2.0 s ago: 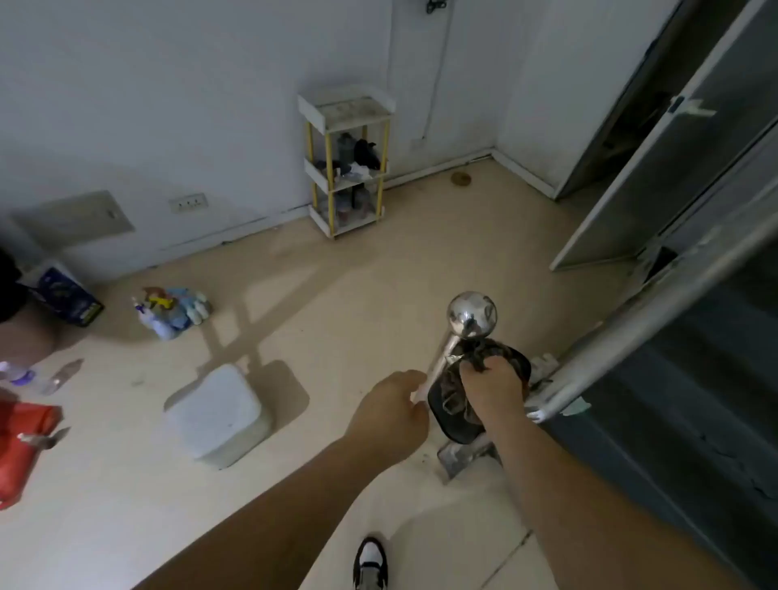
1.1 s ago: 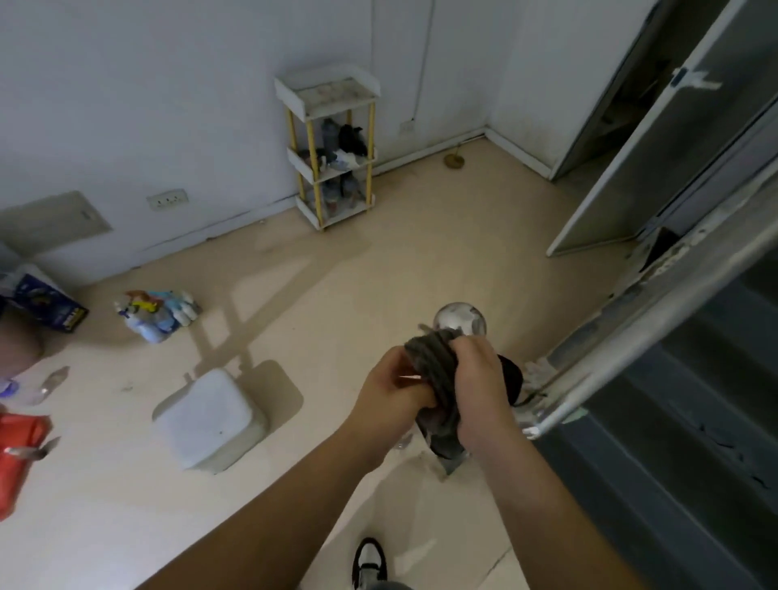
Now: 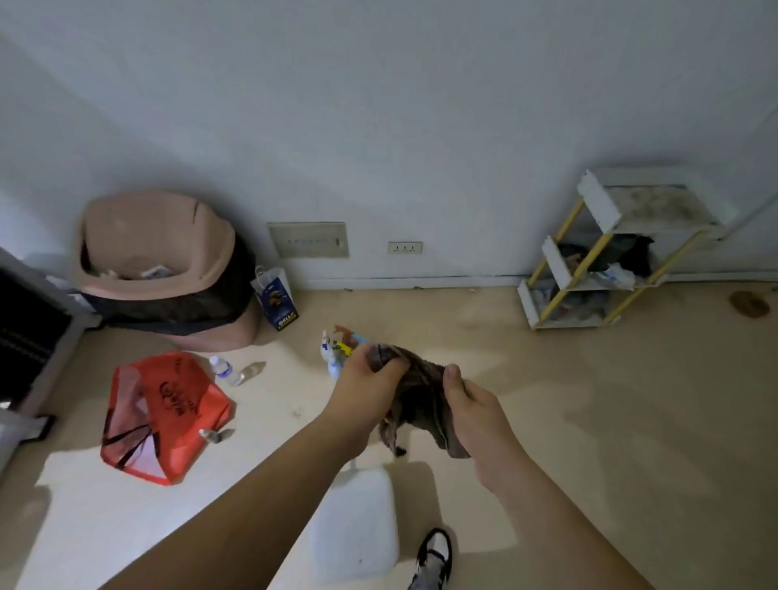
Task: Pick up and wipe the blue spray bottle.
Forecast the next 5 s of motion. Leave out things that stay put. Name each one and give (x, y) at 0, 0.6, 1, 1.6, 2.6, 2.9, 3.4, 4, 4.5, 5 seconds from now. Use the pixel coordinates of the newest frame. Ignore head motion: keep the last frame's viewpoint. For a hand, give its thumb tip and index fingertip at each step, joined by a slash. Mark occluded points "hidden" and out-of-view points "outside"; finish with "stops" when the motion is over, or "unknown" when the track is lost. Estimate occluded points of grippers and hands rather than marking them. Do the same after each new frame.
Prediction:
brown-gray striped rag: (419, 399) (384, 260) (374, 279) (366, 350) (316, 379) (322, 368) (339, 341) (352, 320) (359, 302) (355, 313)
light blue spray bottle with white trigger head: (333, 364) (333, 364) (333, 364) (333, 364) (334, 365) (341, 365) (375, 328) (380, 326) (374, 328) (368, 340)
left hand: (405, 361)/(406, 362) (394, 232)/(389, 246) (382, 281)/(380, 275) (361, 338)/(365, 338) (314, 373)/(316, 371) (323, 362)/(324, 362) (342, 327)/(343, 326) (351, 301)/(352, 296) (355, 308)/(362, 307) (348, 295)/(354, 307)
right hand: (449, 364)/(425, 383) (390, 239)/(368, 248) (378, 257)/(369, 271) (366, 327)/(366, 339) (329, 358)/(331, 365) (335, 351)/(337, 351) (374, 312)/(371, 307) (372, 311)/(370, 309) (362, 309)/(361, 308) (357, 311)/(355, 316)

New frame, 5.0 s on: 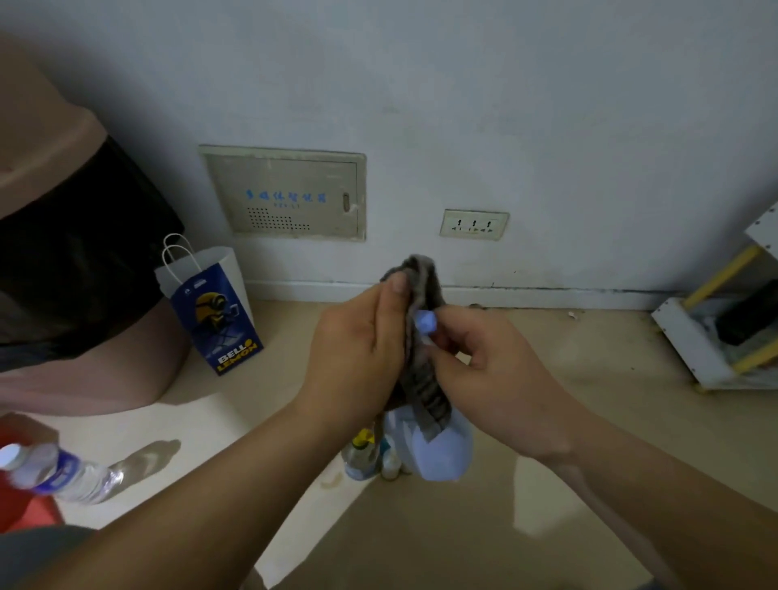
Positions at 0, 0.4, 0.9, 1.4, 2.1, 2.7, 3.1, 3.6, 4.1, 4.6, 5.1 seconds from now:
brown-gray striped rag: (419, 347) (444, 321) (447, 309) (453, 294) (413, 345) (391, 350) (431, 305) (435, 321) (436, 344) (398, 356) (393, 362)
light blue spray bottle with white trigger head: (432, 428) (448, 421) (432, 422) (418, 433) (440, 398) (436, 370) (454, 364) (461, 349) (448, 320) (432, 364) (440, 348)
left hand: (398, 276)/(410, 323) (434, 312)/(428, 341) (434, 312)/(433, 330) (443, 301)/(445, 312) (401, 283)/(417, 316) (362, 300)/(394, 321) (447, 329)/(464, 360) (485, 385)/(473, 343) (458, 346)/(426, 299) (396, 338)/(418, 353) (393, 328)/(412, 338)
right hand: (424, 339)/(417, 354) (438, 354)/(421, 359) (434, 346)/(432, 359) (440, 341)/(439, 353) (437, 326)/(433, 328) (479, 296)/(466, 292) (478, 283)/(472, 294) (480, 287)/(464, 285) (471, 291)/(455, 289) (481, 293)/(469, 276) (503, 282)/(489, 269)

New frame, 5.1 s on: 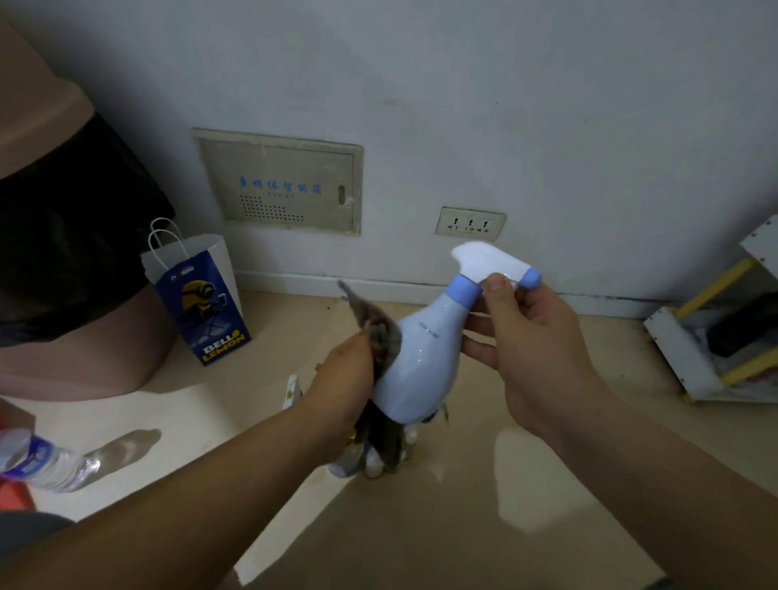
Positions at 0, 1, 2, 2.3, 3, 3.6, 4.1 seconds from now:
brown-gray striped rag: (378, 359) (390, 406) (363, 315) (429, 344) (395, 367) (411, 359) (377, 344)
light blue spray bottle with white trigger head: (428, 347) (418, 339) (441, 344) (445, 305) (420, 379) (439, 339) (468, 351)
left hand: (380, 323)/(399, 335) (366, 303)/(393, 333) (346, 284)/(369, 310) (419, 342)/(430, 311) (399, 340)/(415, 355) (405, 396)/(400, 356) (359, 335)/(380, 339)
right hand: (494, 281)/(480, 267) (479, 288)/(468, 272) (501, 292)/(490, 279) (444, 328)/(431, 299) (454, 305)/(433, 289) (442, 308)/(434, 350) (528, 276)/(536, 321)

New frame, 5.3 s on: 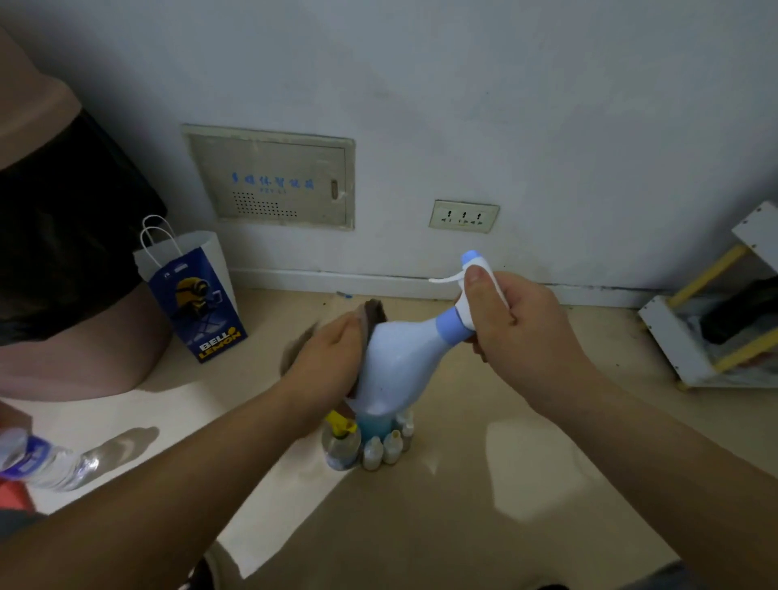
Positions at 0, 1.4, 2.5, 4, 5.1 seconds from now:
brown-gray striped rag: (362, 331) (371, 446) (351, 448) (360, 380) (417, 287)
light blue spray bottle with white trigger head: (411, 353) (416, 361) (394, 362) (420, 325) (424, 388)
left hand: (366, 308)/(388, 328) (372, 314)/(394, 345) (359, 349)/(372, 375) (357, 306)/(383, 325) (414, 283)/(427, 312)
right hand: (476, 268)/(482, 324) (465, 272)/(460, 312) (456, 350)/(449, 301) (489, 255)/(490, 278) (426, 326)/(458, 327)

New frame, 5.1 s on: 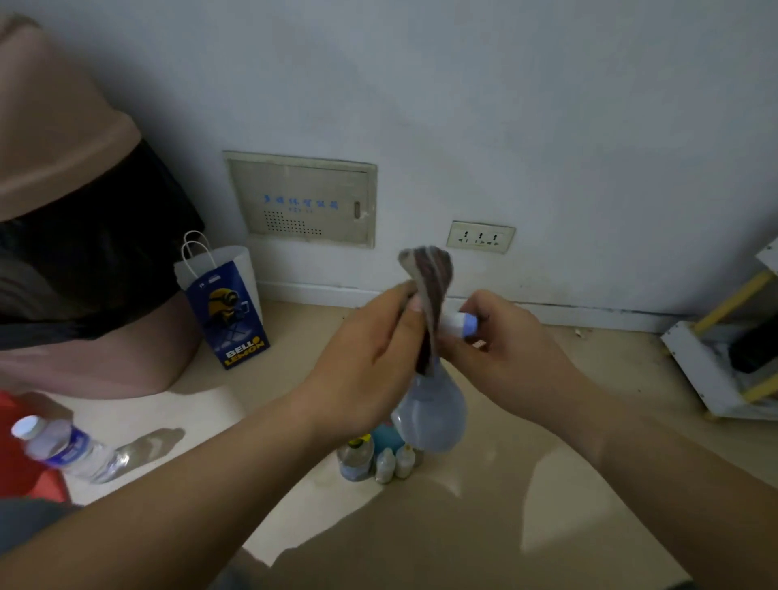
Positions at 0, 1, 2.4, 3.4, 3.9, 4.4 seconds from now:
brown-gray striped rag: (427, 298) (515, 412) (577, 350) (556, 354) (588, 392) (608, 395)
light blue spray bottle with white trigger head: (432, 392) (585, 474) (573, 449) (563, 423) (571, 444) (619, 358)
left hand: (424, 293)/(435, 321) (585, 304)/(545, 334) (585, 302)/(600, 309) (584, 343)/(608, 369) (593, 368)/(612, 382) (636, 408)/(654, 407)
right hand: (435, 334)/(465, 337) (533, 432)/(569, 422) (565, 383)/(561, 361) (594, 362)/(582, 348) (603, 366)/(593, 352) (621, 355)/(607, 343)

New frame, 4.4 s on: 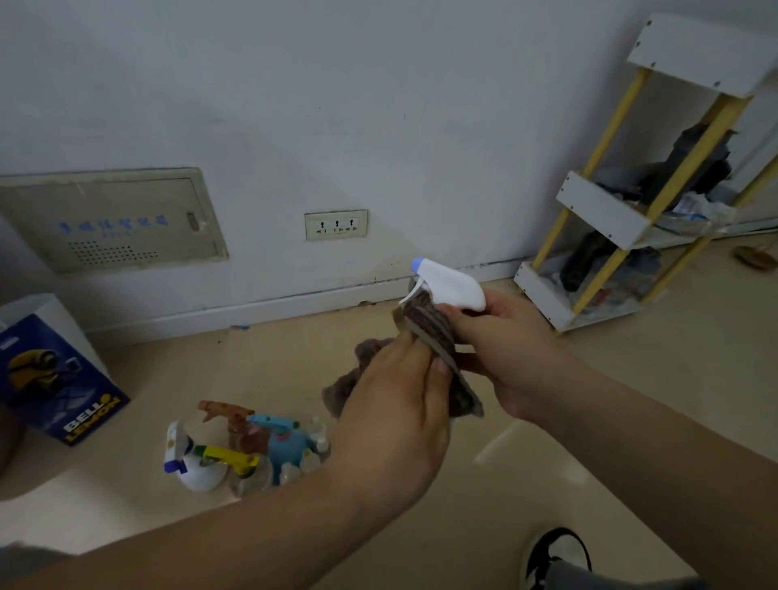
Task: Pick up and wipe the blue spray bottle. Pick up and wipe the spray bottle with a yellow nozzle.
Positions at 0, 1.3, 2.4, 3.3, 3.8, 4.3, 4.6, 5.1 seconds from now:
brown-gray striped rag: (425, 347) (409, 372) (416, 377) (423, 415) (448, 424) (427, 439) (347, 471) (188, 557)
light blue spray bottle with white trigger head: (440, 310) (379, 432) (382, 434) (478, 412) (498, 415) (514, 408) stops
left hand: (445, 352)/(465, 346) (432, 356)/(444, 363) (409, 349)/(411, 378) (462, 412)/(432, 420) (466, 403)/(458, 409) (450, 414)/(437, 426) (359, 440)/(361, 447) (177, 520)/(202, 511)
right hand: (439, 306)/(430, 299) (428, 346)/(410, 331) (439, 332)/(438, 359) (492, 381)/(497, 399) (516, 393)/(511, 397) (469, 391)/(476, 400) (363, 414)/(364, 428) (267, 431)/(267, 425)

